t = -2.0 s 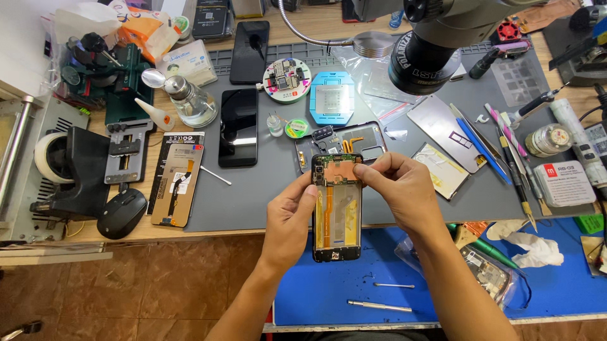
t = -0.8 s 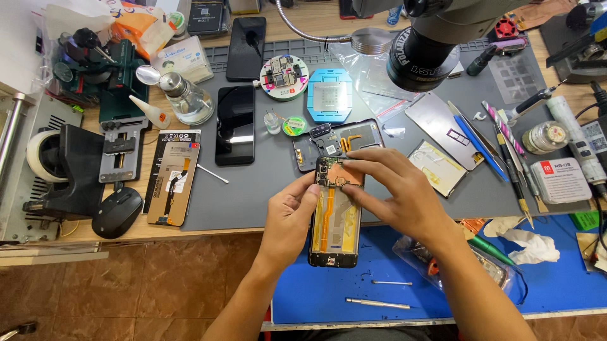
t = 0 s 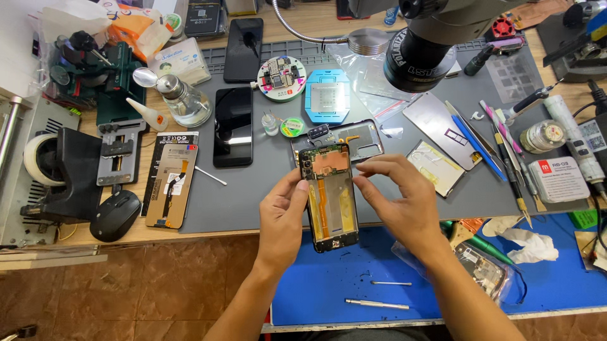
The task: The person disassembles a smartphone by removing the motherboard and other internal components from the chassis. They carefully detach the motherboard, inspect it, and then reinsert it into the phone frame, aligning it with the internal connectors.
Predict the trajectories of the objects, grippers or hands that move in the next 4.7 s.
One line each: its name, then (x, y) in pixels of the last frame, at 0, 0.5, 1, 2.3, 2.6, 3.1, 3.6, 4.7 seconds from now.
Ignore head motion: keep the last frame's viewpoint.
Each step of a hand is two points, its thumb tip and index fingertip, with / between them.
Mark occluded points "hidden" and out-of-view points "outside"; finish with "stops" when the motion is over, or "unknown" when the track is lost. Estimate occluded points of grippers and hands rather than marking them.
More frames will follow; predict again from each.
black open smartphone chassis: (329, 198) (329, 197) (330, 198) (329, 202) (337, 213) (349, 216) (351, 218) (349, 222)
green motherboard with copper shield: (326, 162) (328, 164) (327, 163) (331, 168) (341, 173) (358, 209) (358, 215) (353, 186)
left hand: (306, 180)/(317, 162) (312, 185)/(318, 160) (310, 188)/(316, 164) (311, 188)/(320, 164) (317, 192)/(325, 168) (327, 203)/(341, 185) (327, 211)/(339, 201) (326, 204)/(341, 183)
right hand: (356, 178)/(359, 167) (338, 176)/(350, 153) (342, 178)/(352, 150) (349, 171)/(354, 161) (365, 176)/(367, 169) (383, 199)/(380, 198) (390, 202)/(383, 201) (379, 187)/(379, 182)

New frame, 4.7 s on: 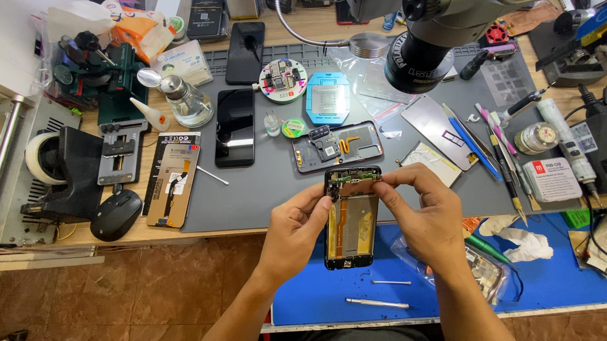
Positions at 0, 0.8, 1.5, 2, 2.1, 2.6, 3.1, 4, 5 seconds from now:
black open smartphone chassis: (351, 219) (347, 216) (349, 217) (348, 215) (349, 213) (351, 220) (348, 220) (340, 215) (336, 217)
green motherboard with copper shield: (355, 184) (355, 185) (360, 188) (357, 184) (356, 182) (362, 188) (356, 184) (346, 177) (339, 182)
left hand: (328, 201)/(343, 181) (329, 201)/(342, 179) (332, 203)/(345, 182) (333, 197)/(345, 174) (331, 195)/(344, 173) (336, 197)/(349, 177) (330, 192)/(345, 174) (335, 198)/(335, 165) (315, 192)/(326, 176)
right hand: (380, 185)/(380, 181) (379, 187)/(376, 188) (385, 185)/(384, 194) (377, 180)/(381, 181) (376, 179)/(381, 179) (362, 168)/(356, 163) (361, 164)/(356, 153) (349, 180)/(350, 155) (341, 192)/(346, 157)

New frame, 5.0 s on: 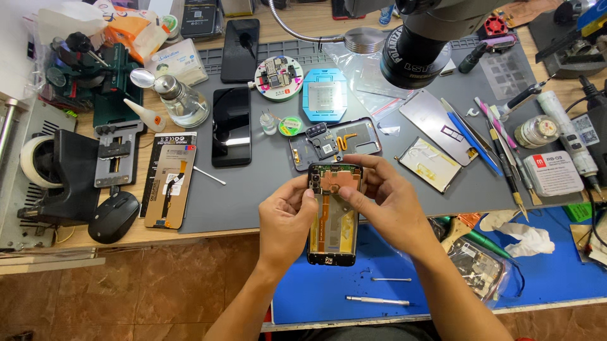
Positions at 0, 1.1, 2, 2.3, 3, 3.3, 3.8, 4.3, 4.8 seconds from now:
black open smartphone chassis: (334, 215) (343, 219) (343, 222) (342, 226) (345, 217) (344, 215) (342, 221) (344, 219) (338, 204)
green motherboard with copper shield: (336, 180) (340, 186) (338, 190) (335, 193) (345, 192) (344, 192) (339, 192) (336, 182) (336, 167)
left hand: (312, 190)/(324, 174) (319, 188)/(328, 179) (318, 193)/(329, 185) (310, 192)/(323, 190) (321, 197)/(332, 183) (323, 201)/(334, 188) (317, 197)/(328, 189) (309, 182)/(319, 169) (325, 197)/(320, 157)
right hand: (338, 190)/(342, 155) (349, 194)/(349, 162) (344, 199)/(344, 163) (342, 202)/(341, 168) (332, 200)/(337, 162) (334, 199)/(336, 163) (332, 197)/(334, 163) (332, 187)/(335, 155) (347, 169)/(354, 142)

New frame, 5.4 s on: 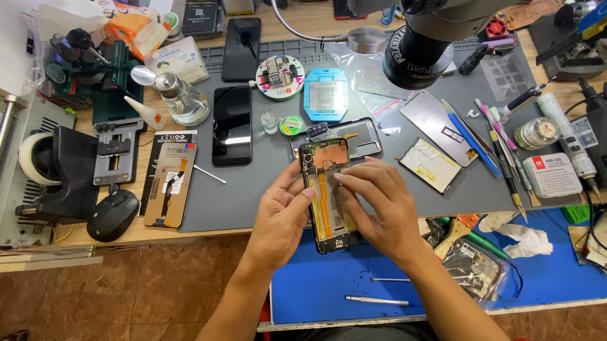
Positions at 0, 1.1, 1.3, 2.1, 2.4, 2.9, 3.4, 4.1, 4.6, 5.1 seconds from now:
black open smartphone chassis: (330, 196) (330, 200) (332, 200) (328, 189) (330, 188) (330, 189) (328, 190) (330, 187) (332, 187) (338, 179)
green motherboard with copper shield: (325, 156) (327, 162) (329, 161) (319, 150) (318, 154) (315, 155) (313, 159) (313, 155) (319, 149) (326, 142)
left hand: (314, 189)/(312, 154) (321, 196)/(315, 154) (325, 199)/(321, 156) (298, 176)/(307, 155) (302, 178)/(311, 159) (303, 183)/(310, 163) (300, 181)/(310, 164) (304, 179)/(310, 162) (310, 183)/(311, 159) (317, 182)/(321, 160)
right hand: (341, 187)/(335, 177) (331, 191)/(323, 178) (332, 197)/(327, 180) (350, 186)/(343, 168) (350, 189)/(347, 172) (349, 192)/(347, 174) (348, 192)/(343, 174) (352, 189)/(347, 172) (354, 181)/(347, 165) (361, 172)/(353, 160)

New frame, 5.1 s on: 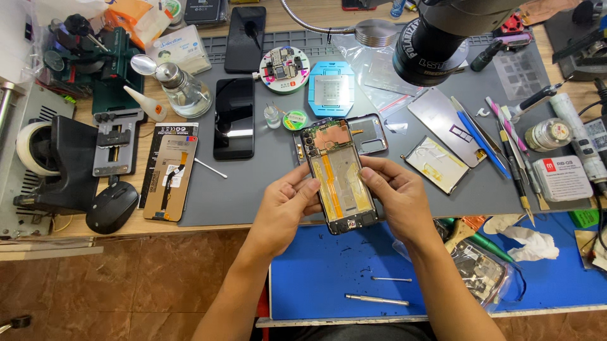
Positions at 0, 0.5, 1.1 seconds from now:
black open smartphone chassis: (340, 177) (341, 171) (346, 166)
green motherboard with copper shield: (328, 138) (334, 134) (344, 127)
left hand: (318, 180)/(323, 156) (329, 188)/(329, 160) (331, 191)/(340, 164)

